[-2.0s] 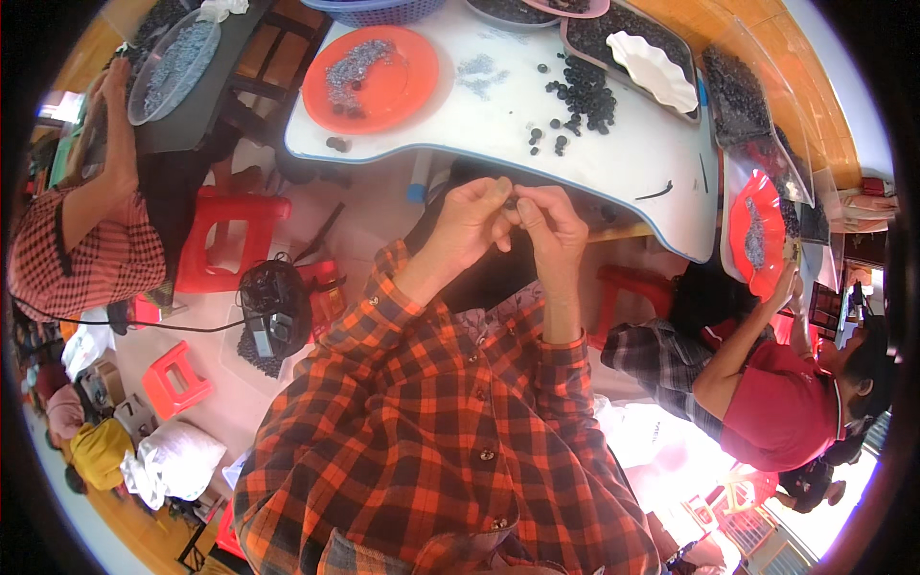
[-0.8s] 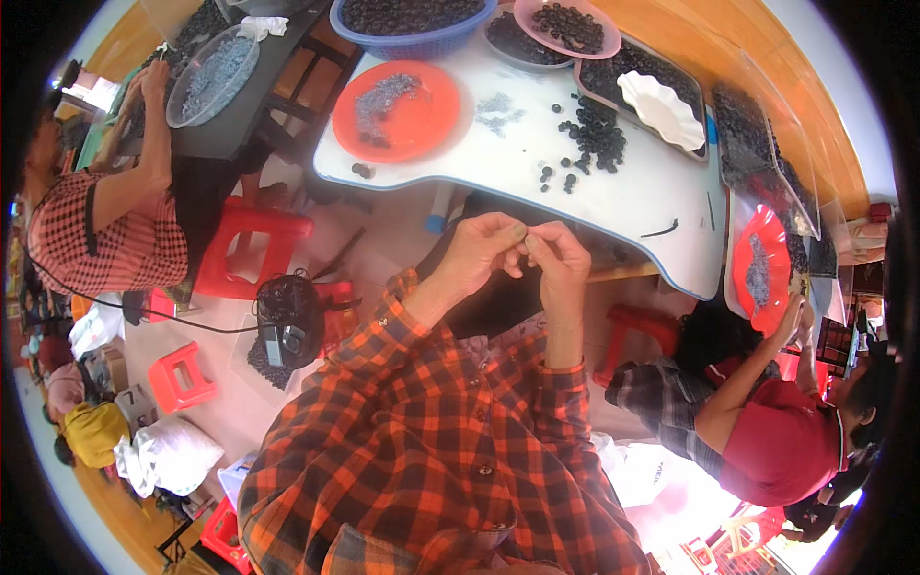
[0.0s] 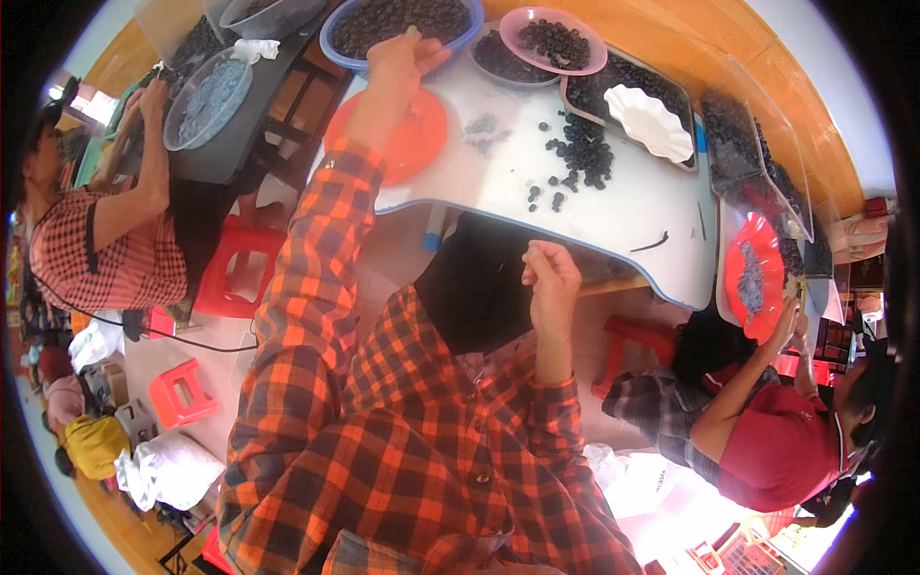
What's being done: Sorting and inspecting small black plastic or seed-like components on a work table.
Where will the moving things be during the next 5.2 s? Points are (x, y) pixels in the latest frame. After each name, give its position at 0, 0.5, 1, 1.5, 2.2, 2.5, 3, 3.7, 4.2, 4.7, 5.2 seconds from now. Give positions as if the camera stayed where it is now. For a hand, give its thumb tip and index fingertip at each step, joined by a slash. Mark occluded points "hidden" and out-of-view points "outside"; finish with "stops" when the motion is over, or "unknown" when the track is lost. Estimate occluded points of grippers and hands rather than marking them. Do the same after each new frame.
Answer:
black round plastic cap: (535, 191) (535, 191) (535, 191) (535, 191) (535, 191) (535, 191) (536, 190) (540, 185) (525, 217) (524, 236) (530, 243)
left hand: (415, 28)/(428, 37) (473, 151)/(473, 155) (515, 186)/(526, 176) (524, 188)/(527, 181) (530, 223)/(529, 242) (533, 231)/(529, 246) (544, 193)/(533, 183) (534, 179)/(544, 173) (511, 215)/(529, 205) (513, 232)/(529, 226) (521, 239)/(533, 231)

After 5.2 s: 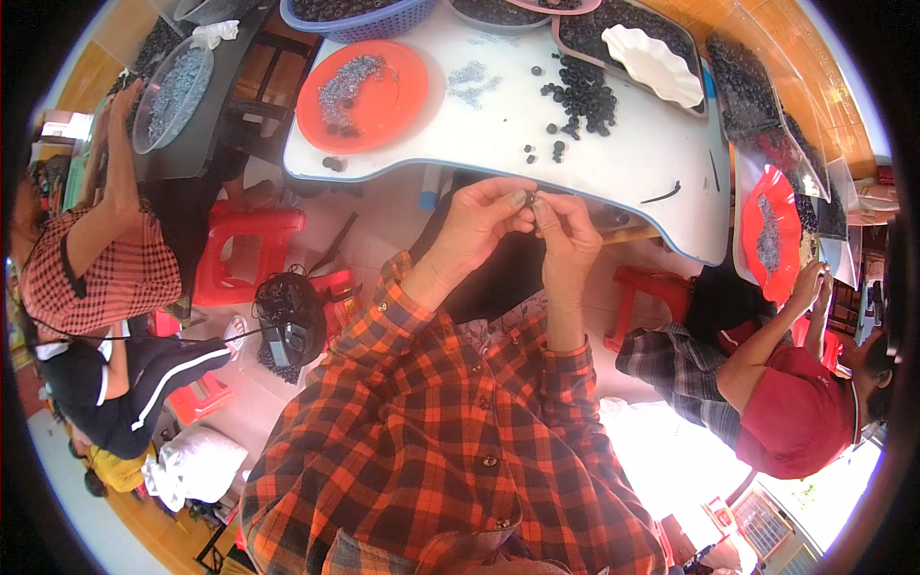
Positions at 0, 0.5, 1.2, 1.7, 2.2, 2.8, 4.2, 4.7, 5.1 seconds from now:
black round plastic cap: (528, 198) (527, 198) (525, 206) hidden hidden (524, 194) (538, 217) (539, 222) (546, 225)
small black plastic insert: (530, 160) (530, 160) (530, 160) (530, 160) (532, 175) (534, 194) (543, 217) (547, 222) (549, 225)
left hand: (517, 195)/(530, 186) (514, 197)/(529, 188) (515, 199)/(525, 191) (511, 196)/(523, 189) (506, 193)/(517, 186) (505, 192)/(520, 182) (521, 209)/(539, 203) (527, 214)/(540, 210) (532, 217)/(548, 213)
right hand: (539, 204)/(542, 196) (539, 207)/(540, 194) (532, 207)/(533, 202) (550, 172)/(553, 167) (537, 166)/(542, 160) (544, 191)/(546, 171) (554, 214)/(555, 197) (549, 221)/(549, 204) (557, 224)/(559, 208)

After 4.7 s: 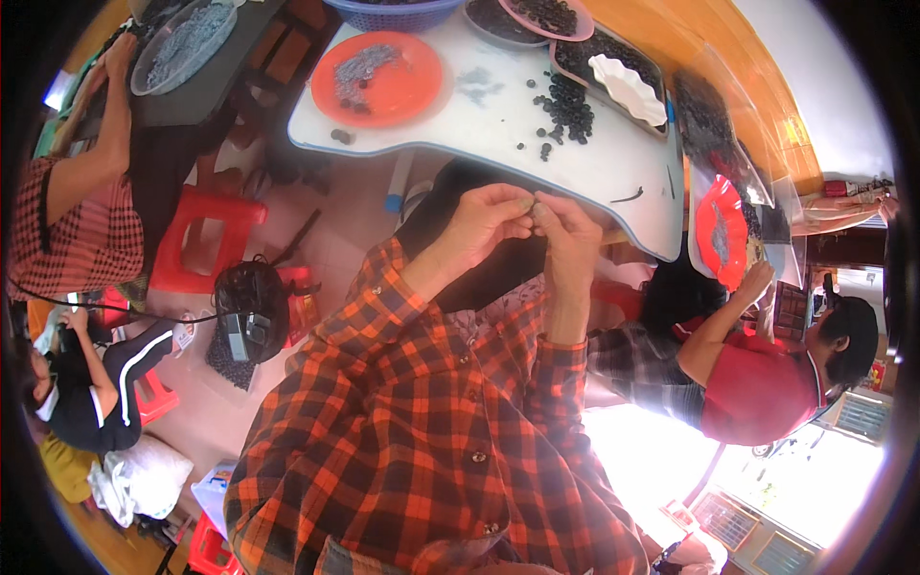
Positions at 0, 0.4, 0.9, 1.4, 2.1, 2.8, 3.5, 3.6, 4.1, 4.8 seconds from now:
black round plastic cap: (532, 207) (537, 211) (532, 204) (528, 202) (528, 201) (519, 197) (509, 194) (503, 189) (513, 184) (517, 183)
left hand: (522, 199)/(532, 197) (527, 202)/(539, 200) (518, 195)/(532, 193) (517, 193)/(529, 191) (516, 195)/(526, 189) (517, 197)/(521, 193) (501, 185)/(518, 184) (494, 183)/(511, 182) (496, 172)/(520, 171) (500, 179)/(517, 173)
right hand: (540, 208)/(540, 193) (545, 211)/(547, 198) (539, 211)/(545, 198) (531, 212)/(538, 198) (530, 210)/(535, 200) (520, 208)/(525, 198) (523, 253)/(518, 233) (507, 301)/(499, 275) (590, 486)/(592, 477) (528, 193)/(534, 180)

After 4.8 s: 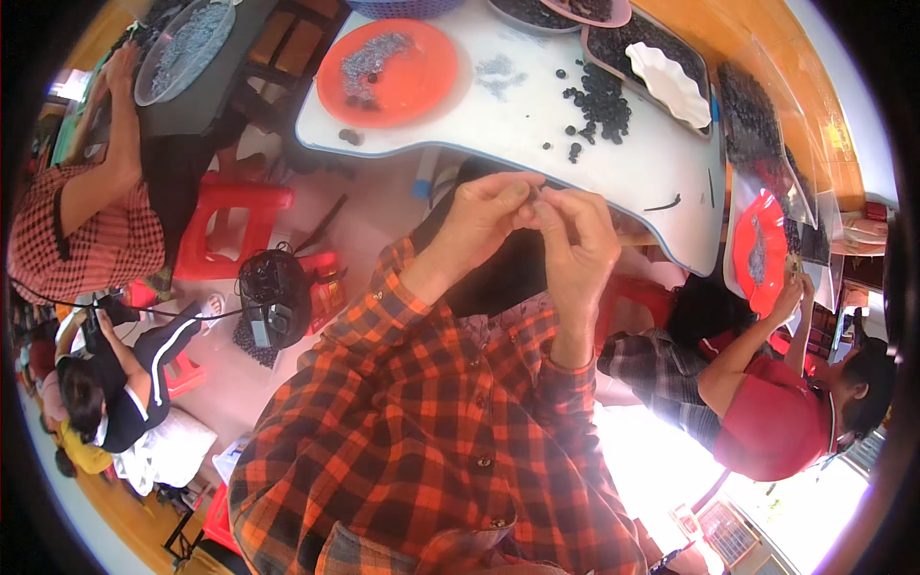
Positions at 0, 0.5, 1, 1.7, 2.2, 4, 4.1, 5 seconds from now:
thin metal blade tool: hidden hidden hidden (514, 221) (514, 221) (517, 202) (518, 203) (524, 194)
left hand: (517, 186)/(538, 179) (528, 189)/(543, 180) (524, 184)/(542, 184) (472, 43)/(478, 57) (449, 58)/(460, 60) (537, 216)/(537, 220) (537, 216)/(537, 220) (529, 213)/(529, 215)
right hand: (545, 207)/(552, 193) (553, 202)/(555, 190) (547, 206)/(553, 194) (545, 205)/(552, 200) (579, 293)/(585, 287) (692, 567)/outside (692, 566)/(704, 574) (600, 175)/(602, 171)

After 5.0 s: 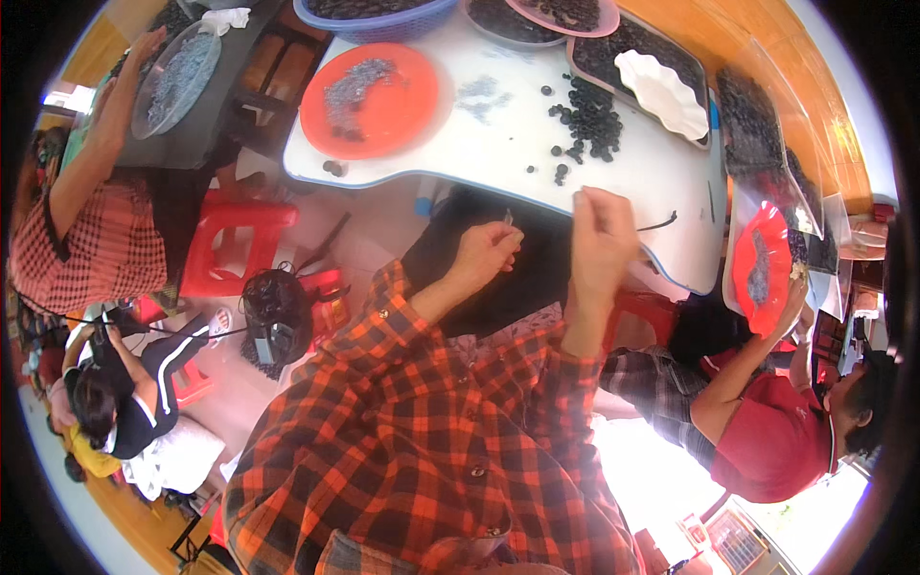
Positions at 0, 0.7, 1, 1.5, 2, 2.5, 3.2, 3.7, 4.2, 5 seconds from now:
black round plastic cap: hidden hidden hidden hidden hidden hidden (519, 220) (518, 221) (507, 213) (503, 209)
left hand: (520, 235)/(520, 237) (513, 232)/(514, 236) (513, 230)/(514, 235) (513, 231)/(514, 234) (511, 227)/(514, 232) (511, 221)/(523, 208) (508, 215)/(524, 212) (508, 218)/(522, 206) (496, 204)/(512, 198) (491, 202)/(507, 200)
right hand: (585, 199)/(586, 195) (555, 172)/(567, 167) (558, 168)/(566, 165) (557, 162)/(557, 152) (555, 164)/(557, 160) (528, 221)/(526, 215) (529, 225)/(526, 215) (528, 220)/(527, 218) (526, 219)/(526, 213) (543, 183)/(545, 175)

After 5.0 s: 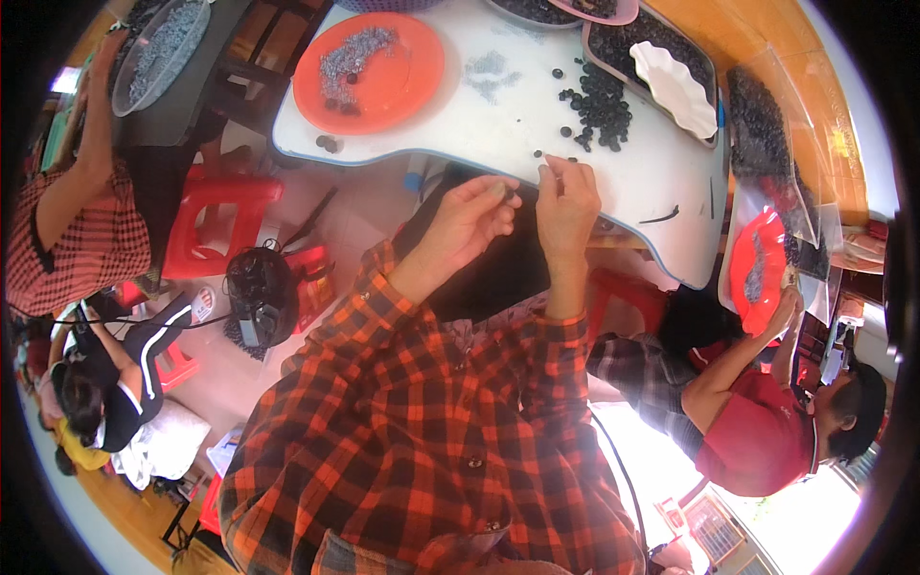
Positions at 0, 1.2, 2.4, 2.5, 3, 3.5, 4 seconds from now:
right hand: (551, 169)/(553, 161) (596, 158)/(596, 146) (598, 161)/(603, 154) (597, 167)/(602, 157) (546, 183)/(546, 180) (506, 109)/(503, 99) (511, 115)/(512, 109)

